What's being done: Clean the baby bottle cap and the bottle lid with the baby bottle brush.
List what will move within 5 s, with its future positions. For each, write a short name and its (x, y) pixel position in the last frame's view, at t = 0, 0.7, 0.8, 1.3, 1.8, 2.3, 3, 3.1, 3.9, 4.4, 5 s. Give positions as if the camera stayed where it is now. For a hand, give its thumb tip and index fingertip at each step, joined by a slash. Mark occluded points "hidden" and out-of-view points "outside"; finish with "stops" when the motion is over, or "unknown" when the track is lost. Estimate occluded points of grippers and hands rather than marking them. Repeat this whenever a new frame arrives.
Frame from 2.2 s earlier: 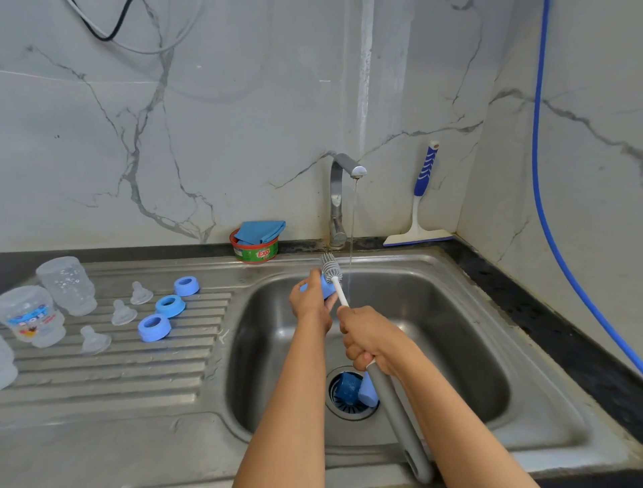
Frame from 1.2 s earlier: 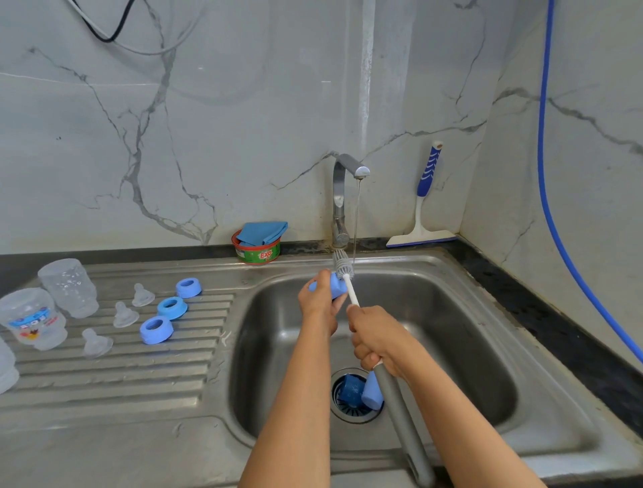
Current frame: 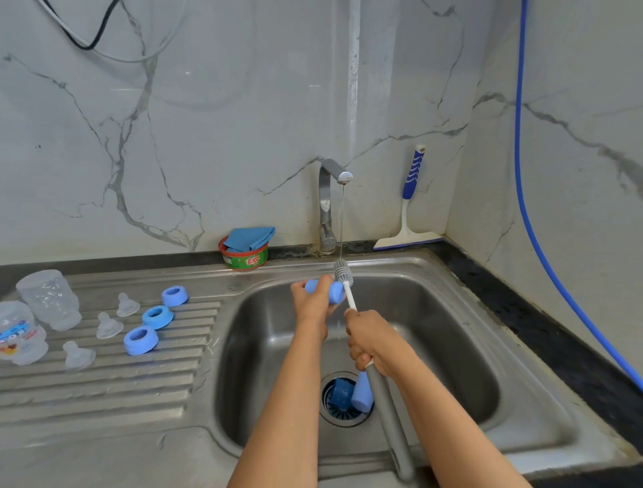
gray and white bottle brush: (366, 350) (366, 348) (368, 346) (378, 340) (379, 340) (380, 349) hidden hidden (354, 384) (363, 373) (364, 366)
light blue bottle cap: (325, 290) (324, 287) (329, 287) (340, 284) (342, 260) (331, 279) (313, 295) (313, 300) (312, 308) (314, 298) (317, 298)
left hand: (330, 279)/(314, 283) (316, 279)/(320, 284) (323, 281)/(328, 283) (335, 271)/(339, 276) (336, 254)/(337, 256) (314, 268)/(330, 279) (306, 275)/(324, 291) (303, 280)/(323, 296) (306, 294)/(314, 303) (316, 285)/(314, 300) (311, 284)/(323, 292)
right hand: (350, 316)/(349, 330) (347, 321)/(345, 341) (351, 317)/(348, 335) (365, 307)/(356, 323) (369, 304)/(362, 319) (366, 311)/(359, 330) unknown

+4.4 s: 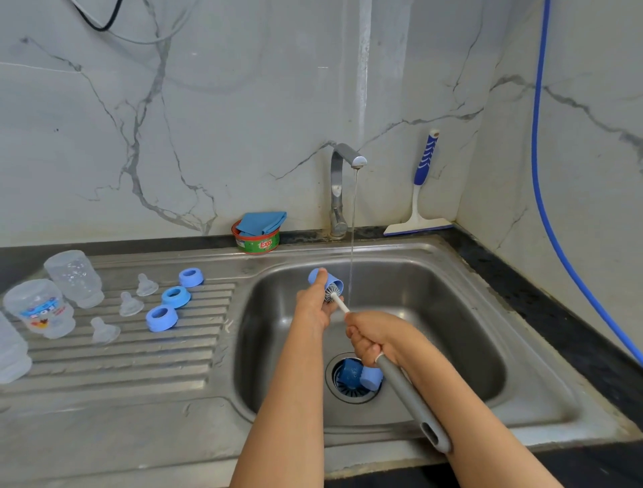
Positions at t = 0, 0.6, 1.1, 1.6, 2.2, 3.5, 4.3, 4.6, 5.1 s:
gray and white bottle brush: (374, 352) (375, 345) (355, 331) (362, 329) (361, 329) (362, 328) (363, 330) (366, 323) (374, 326)
light blue bottle cap: (325, 282) (329, 281) (296, 268) (302, 270) (312, 273) (310, 265) (315, 261) (311, 255) (320, 264)
left hand: (328, 269)/(326, 284) (323, 267)/(334, 276) (295, 260)/(305, 267) (307, 256)/(308, 268) (307, 260)/(313, 270) (311, 253)/(316, 260) (319, 249)/(323, 258) (308, 241)/(318, 250) (317, 252)/(328, 262)
right hand: (347, 323)/(353, 331) (342, 315)/(356, 325) (345, 318)/(340, 343) (346, 319)/(353, 332) (344, 324)/(353, 330) (348, 312)/(355, 330) (344, 307)/(347, 315) (339, 299)/(357, 304) (358, 302)/(362, 323)

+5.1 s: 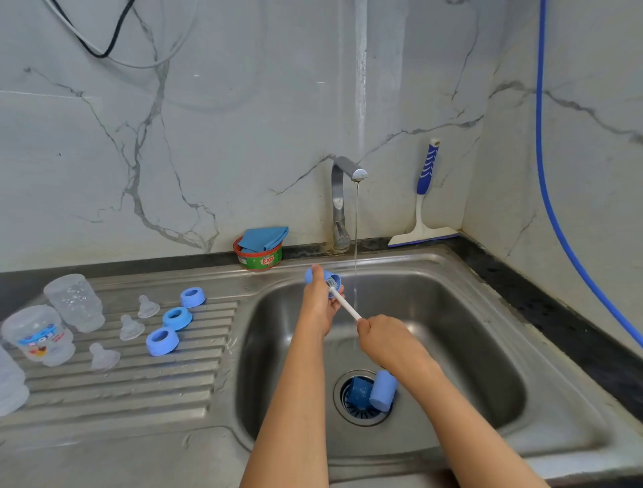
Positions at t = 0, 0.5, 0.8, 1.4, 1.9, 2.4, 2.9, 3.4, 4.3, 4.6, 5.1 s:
gray and white bottle brush: (382, 344) (380, 345) (373, 350) (377, 350) (379, 347) (406, 346) (410, 348) (415, 342) (406, 349) (384, 353) (364, 346)
light blue bottle cap: (323, 280) (323, 281) (314, 288) (323, 285) (328, 277) (295, 285) (339, 287) (350, 282) (346, 278) (303, 271) (235, 272)
left hand: (320, 268)/(332, 278) (324, 269)/(328, 276) (329, 270)/(327, 285) (326, 272)/(333, 285) (329, 274)/(333, 277) (311, 276)/(295, 288) (344, 279)/(341, 286) (343, 272)/(358, 287) (354, 275)/(342, 272) (313, 280)/(300, 255) (243, 280)/(230, 258)
right hand: (364, 319)/(369, 342) (359, 322)/(367, 338) (355, 336)/(364, 351) (356, 332)/(365, 349) (360, 325)/(365, 345) (388, 325)/(388, 340) (398, 324)/(395, 334) (405, 316)/(403, 322) (390, 324)/(390, 335) (377, 338)/(370, 354) (352, 326)/(352, 340)

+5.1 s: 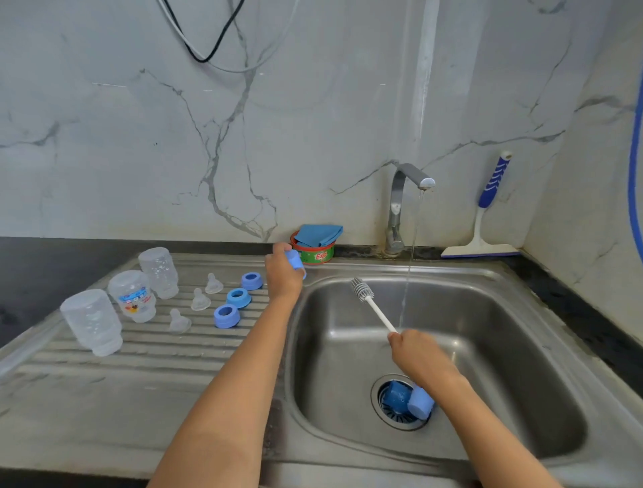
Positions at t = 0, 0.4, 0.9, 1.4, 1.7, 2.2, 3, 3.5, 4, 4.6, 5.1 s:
gray and white bottle brush: (411, 351) (408, 353) (409, 349) (424, 346) (442, 345) (437, 344) (447, 337) (446, 336) (449, 337) (446, 336) (452, 342)
light blue bottle cap: (294, 264) (281, 270) stops
light blue bottle cap: (421, 402) (421, 402) (421, 402) (421, 402) (421, 402) (425, 399) (402, 288) (410, 293) (408, 295) (407, 298) (395, 296)
left hand: (300, 271)/(289, 250) (280, 282)/(276, 259) (286, 283)/(275, 257) (309, 266)/(291, 240) (394, 330)/(384, 308) (425, 425)/(426, 382) (413, 309)/(397, 275) (418, 297)/(408, 293) (416, 306)/(406, 294) (397, 292)/(405, 305) (385, 290)/(386, 292)
right hand: (401, 330)/(398, 344) (388, 329)/(392, 348) (391, 328)/(397, 350) (406, 319)/(407, 339) (428, 321)/(426, 337) (425, 322)/(423, 337) (441, 318)/(438, 329) (443, 322)/(441, 325) (449, 323)/(441, 319) (445, 319)/(439, 321) (444, 323)/(440, 332)

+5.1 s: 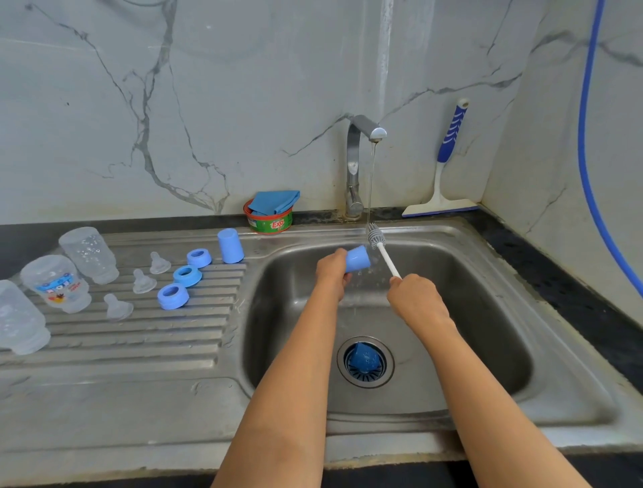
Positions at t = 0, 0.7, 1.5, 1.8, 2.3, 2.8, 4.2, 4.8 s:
gray and white bottle brush: (411, 300) (398, 303) (395, 302) (387, 307) (393, 310) (387, 314) (401, 301) (397, 304)
light blue bottle cap: (356, 260) (324, 249) (331, 256) (322, 256) (330, 264) (326, 271) (335, 253) (322, 259)
left hand: (345, 254)/(347, 256) (324, 249)/(332, 242) (332, 238)/(338, 245) (320, 245)/(327, 247) (334, 245)/(331, 254) (331, 272)/(328, 267) (323, 242)/(329, 253) (317, 243)/(316, 243)
right hand: (402, 281)/(399, 291) (379, 283)/(380, 303) (383, 281)/(383, 299) (373, 287)/(373, 304) (377, 289)/(376, 306) (372, 293)/(373, 310) (391, 282)/(389, 300) (379, 283)/(387, 308)

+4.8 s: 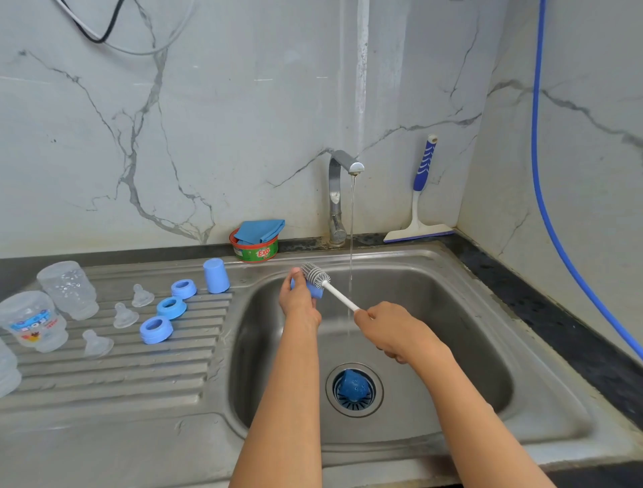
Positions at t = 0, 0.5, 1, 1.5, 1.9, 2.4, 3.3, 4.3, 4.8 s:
gray and white bottle brush: (382, 328) (388, 320) (390, 317) (388, 328) (388, 323) (411, 318) (412, 321) (393, 335) (370, 343)
light blue bottle cap: (307, 286) (325, 282) (320, 273) (312, 274) (323, 268) (350, 269) (344, 275) (322, 275) (310, 276)
left hand: (303, 270)/(302, 270) (316, 265)/(323, 271) (315, 262)/(311, 259) (309, 259)/(311, 266) (320, 262)/(329, 268) (353, 270)/(344, 261) (345, 276)/(335, 274) (319, 262)/(315, 264) (301, 267)/(306, 268)
right hand: (363, 308)/(372, 332) (373, 302)/(378, 327) (371, 300)/(374, 322) (367, 309)/(372, 330) (372, 303)/(374, 323) (402, 296)/(397, 310) (401, 298)/(398, 311) (368, 306)/(375, 312) (342, 313)/(358, 330)

